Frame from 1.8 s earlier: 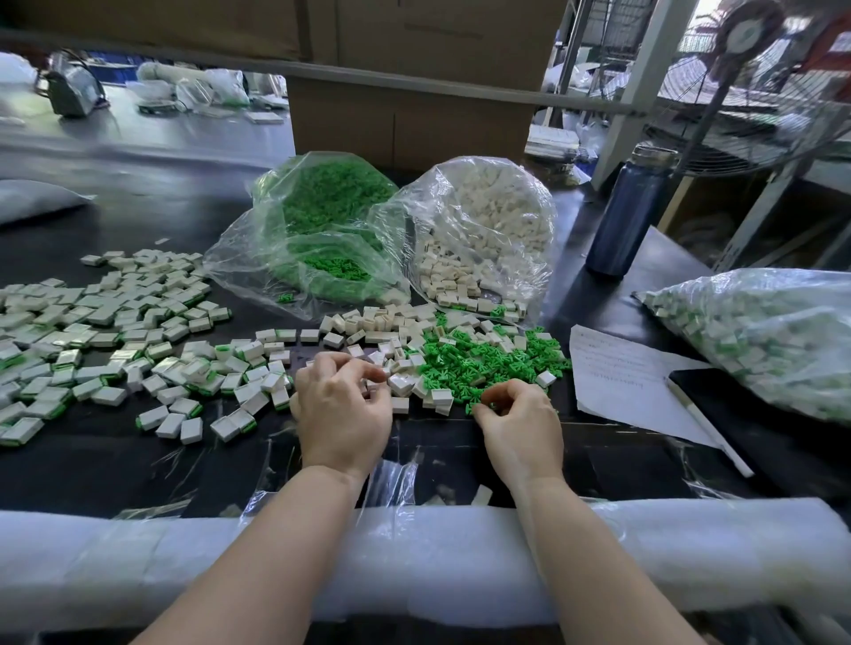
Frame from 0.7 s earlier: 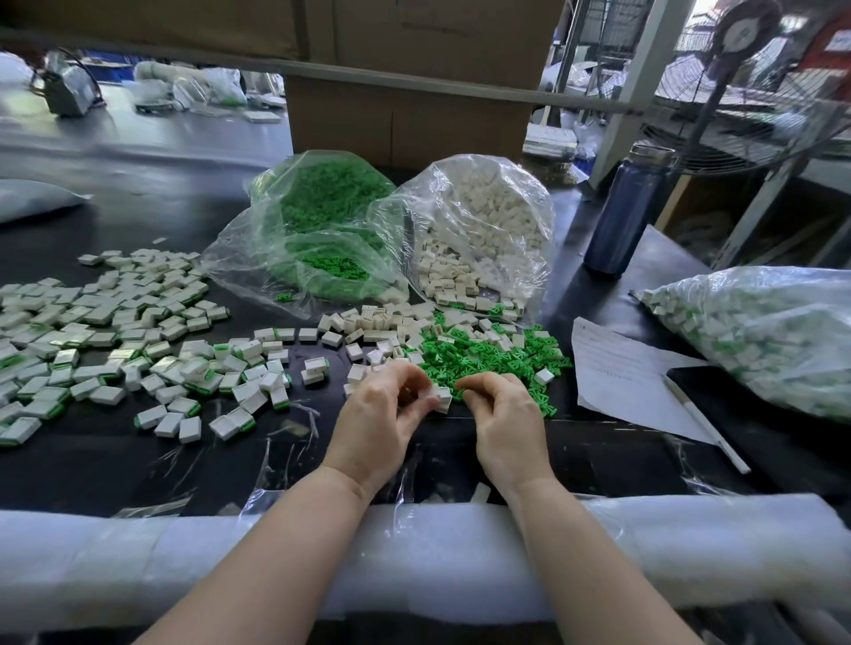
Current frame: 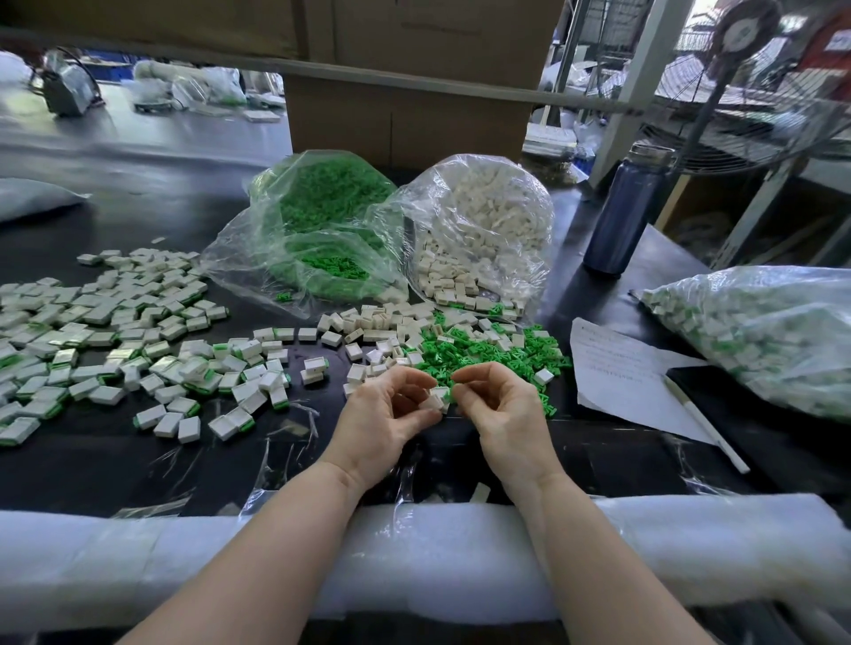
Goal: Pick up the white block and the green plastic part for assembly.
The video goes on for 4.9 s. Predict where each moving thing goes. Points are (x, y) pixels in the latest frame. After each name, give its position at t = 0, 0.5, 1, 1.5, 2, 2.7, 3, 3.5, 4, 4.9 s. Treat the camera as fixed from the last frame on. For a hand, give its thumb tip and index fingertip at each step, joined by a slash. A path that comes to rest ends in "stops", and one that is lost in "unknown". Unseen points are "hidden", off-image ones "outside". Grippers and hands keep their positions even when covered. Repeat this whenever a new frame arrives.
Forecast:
small green plastic part: (451, 387) (443, 394) (438, 400) (438, 408) (438, 419) (439, 407) (439, 403) stops
left hand: (441, 412)/(441, 388) (441, 407)/(442, 392) (437, 407)/(439, 395) (435, 407)/(443, 398) (435, 415)/(445, 410) (438, 406)/(447, 401) (437, 419)/(439, 400) (440, 398)/(442, 398) (439, 412)/(446, 412) (440, 404)/(443, 399)
right hand: (450, 386)/(448, 378) (445, 390)/(442, 388) (439, 397)/(434, 397) (438, 405)/(442, 394) (435, 416)/(442, 407) (435, 405)/(439, 400) (438, 400)/(440, 398) (438, 392)/(438, 397) (434, 401)/(437, 412) (442, 394)/(441, 404)

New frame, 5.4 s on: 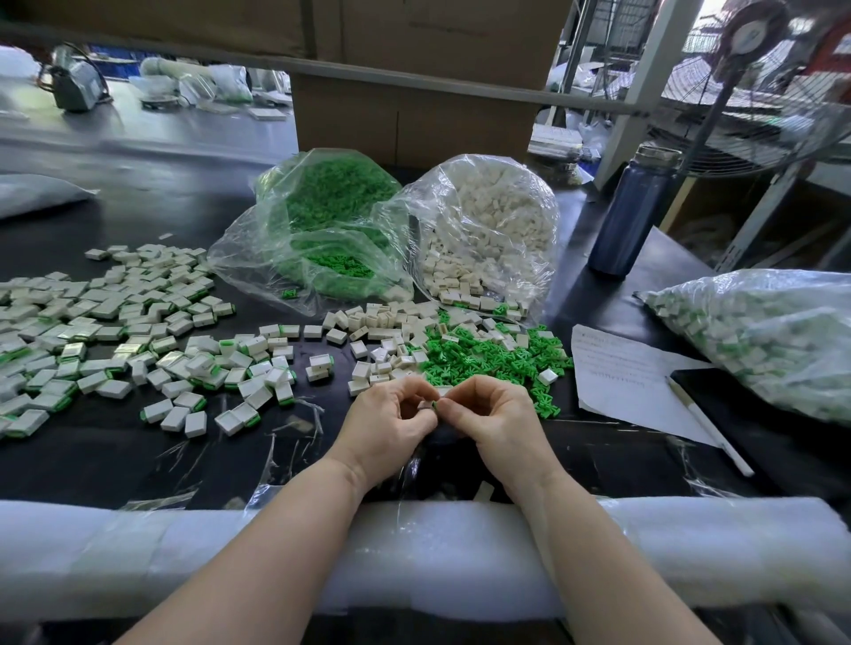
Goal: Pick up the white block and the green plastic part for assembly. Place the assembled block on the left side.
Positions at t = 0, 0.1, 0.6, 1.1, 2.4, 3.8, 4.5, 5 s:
small white block: (427, 404) (428, 406) (431, 402) (429, 403) (426, 395) (374, 355) (319, 349) (318, 350)
small green plastic part: hidden hidden hidden hidden (429, 395) (370, 357) hidden hidden
left hand: (432, 409)/(443, 404) (433, 411)/(443, 405) (440, 404)/(449, 396) (452, 409)/(462, 399) (448, 397)/(449, 393) (369, 360)/(373, 337) (353, 375)/(332, 349) (449, 411)/(433, 390)
right hand: (434, 403)/(439, 407) (433, 404)/(438, 409) (436, 388)/(434, 386) (432, 394)/(426, 399) (436, 388)/(434, 380) (444, 390)/(448, 395) (473, 388)/(468, 389) (476, 392)/(487, 382)

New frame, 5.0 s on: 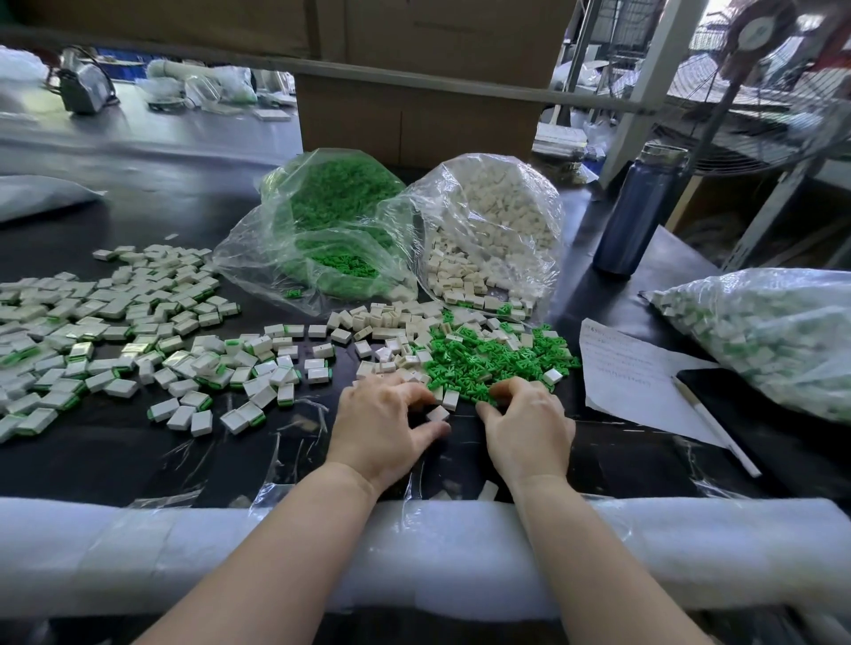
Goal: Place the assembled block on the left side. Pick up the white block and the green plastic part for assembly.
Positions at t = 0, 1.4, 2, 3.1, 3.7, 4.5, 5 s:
small white block: (437, 415) (432, 395) (436, 393) (439, 415) (441, 404) stops
left hand: (453, 411)/(437, 390) (435, 395)/(443, 385) (443, 399)/(439, 384) (442, 410)/(448, 408) (435, 390)/(441, 401) (437, 406)/(446, 398) (452, 407)/(457, 399)
right hand: (480, 392)/(491, 382) (449, 394)/(451, 387) (453, 388)/(454, 384) (439, 415)/(445, 409) (447, 397)/(447, 401) (438, 401)/(441, 404) (436, 385)/(420, 403)

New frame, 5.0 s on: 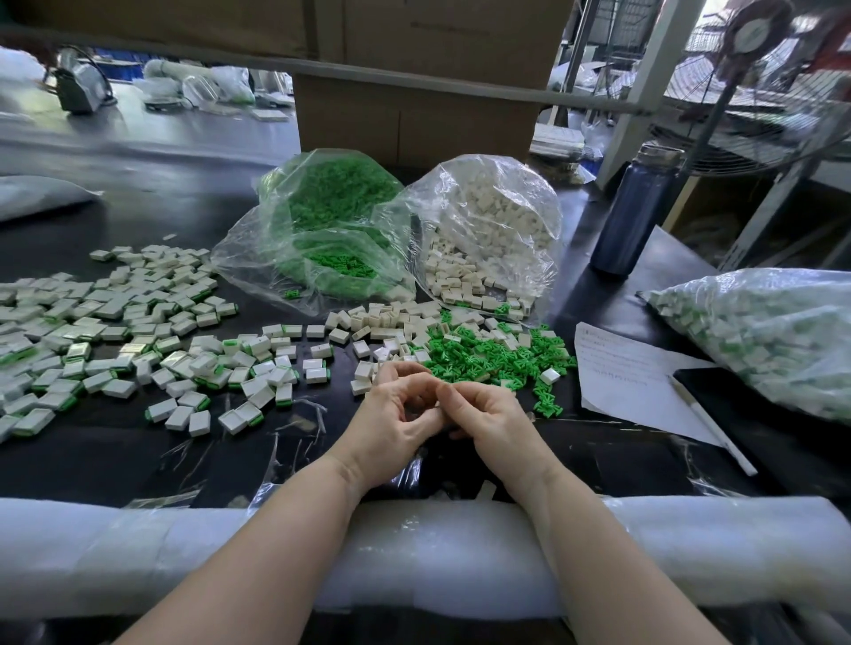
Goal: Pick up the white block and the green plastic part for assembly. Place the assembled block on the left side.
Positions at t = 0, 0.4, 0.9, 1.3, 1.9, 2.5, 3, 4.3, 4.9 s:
left hand: (450, 407)/(455, 398) (452, 415)/(462, 404) (454, 419)/(463, 410) (456, 420)/(463, 413) (454, 420)/(463, 411) (454, 418)/(460, 411) (452, 420)/(461, 413) (337, 364)/(333, 346) (367, 378)/(360, 379)
right hand: (434, 385)/(418, 403) (436, 395)/(421, 407) (438, 398)/(423, 406) (438, 399)/(425, 409) (436, 399)/(423, 410) (439, 396)/(423, 409) (438, 399)/(426, 413) (475, 380)/(476, 386) (477, 390)/(477, 378)

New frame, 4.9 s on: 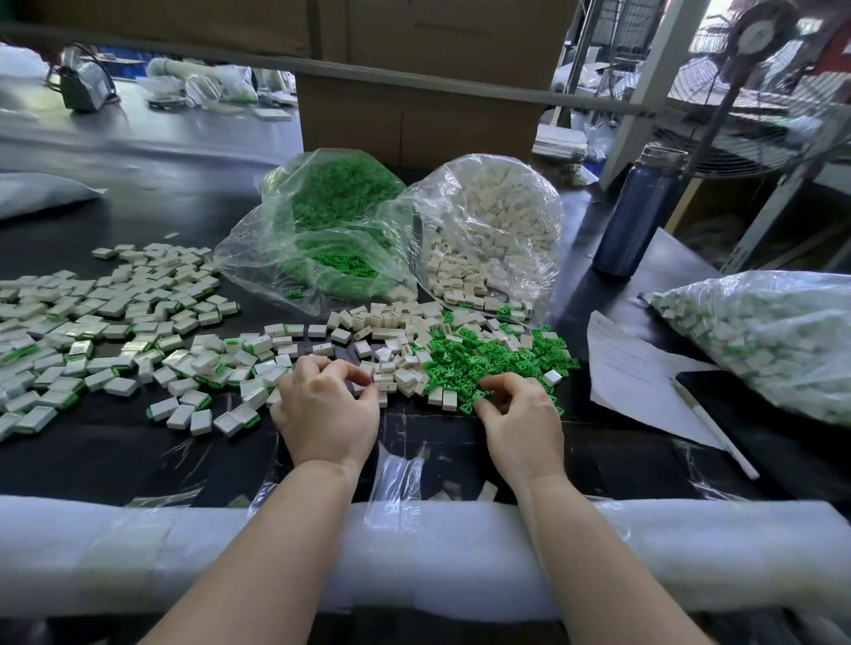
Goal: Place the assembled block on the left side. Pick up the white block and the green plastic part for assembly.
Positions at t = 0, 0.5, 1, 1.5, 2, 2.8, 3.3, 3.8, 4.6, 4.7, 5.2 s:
small white block: (380, 398) (393, 395) (433, 396) (439, 397) (439, 401) (443, 416) (438, 394) (437, 402) (430, 402) (432, 400) hidden
small green plastic part: hidden hidden (461, 388) (454, 393) (445, 400) (447, 396) (448, 394) (442, 398) (438, 403) (440, 399) hidden
left hand: (368, 378)/(362, 379) (400, 386)/(382, 381) (434, 400)/(441, 387) (442, 400)/(442, 396) (437, 401)/(445, 395) (440, 411)/(452, 407) (440, 394)/(443, 393) (441, 402)/(445, 411) (434, 406)/(444, 403) (436, 401)/(446, 399) (450, 409)/(457, 400)
right hand: (478, 391)/(478, 379) (485, 385)/(481, 384) (457, 394)/(463, 383) (450, 395)/(457, 389) (446, 400)/(446, 401) (442, 415)/(451, 408) (450, 391)/(449, 394) (442, 399)/(441, 407) (439, 397)/(442, 405) (448, 388)/(446, 390) (435, 392)/(421, 407)

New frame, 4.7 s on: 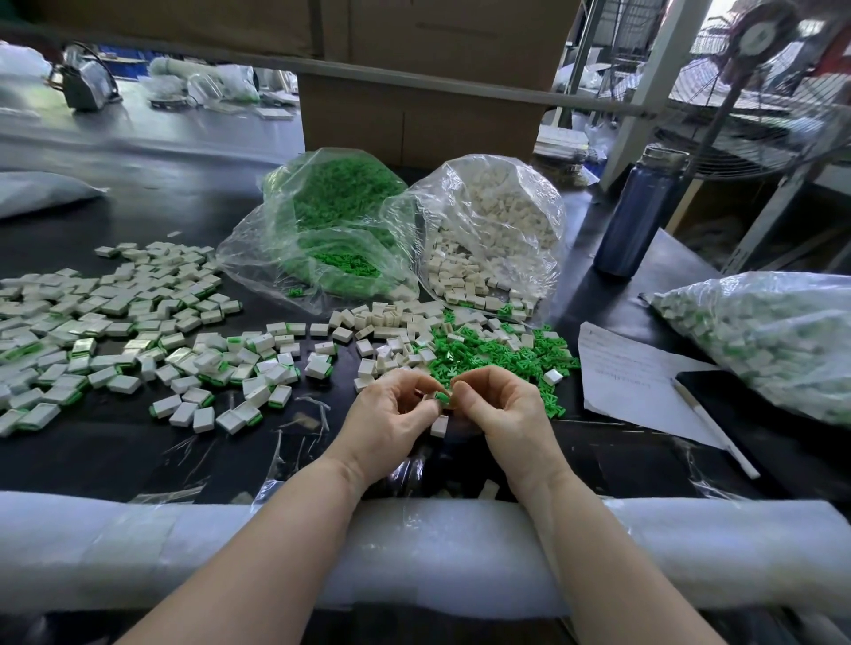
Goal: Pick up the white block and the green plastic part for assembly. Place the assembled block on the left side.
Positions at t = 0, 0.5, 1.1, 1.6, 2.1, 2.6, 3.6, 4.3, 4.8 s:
small white block: (433, 399) hidden hidden hidden hidden hidden (386, 365) (340, 378) (307, 388)
small green plastic part: (441, 398) hidden hidden hidden hidden hidden (384, 358) (338, 381) (306, 397)
left hand: (437, 400)/(448, 398) (452, 407)/(458, 399) (450, 417)/(460, 411) (451, 417)/(459, 410) (452, 416)/(458, 411) (452, 417)/(457, 413) (382, 365)/(385, 343) (347, 373)/(311, 346) (461, 441)/(450, 431)
right hand: (450, 386)/(448, 389) (437, 391)/(423, 405) (438, 397)/(425, 409) (439, 395)/(427, 411) (438, 393)/(428, 412) (438, 393)/(429, 414) (455, 387)/(461, 393) (485, 393)/(482, 393) (464, 393)/(476, 389)

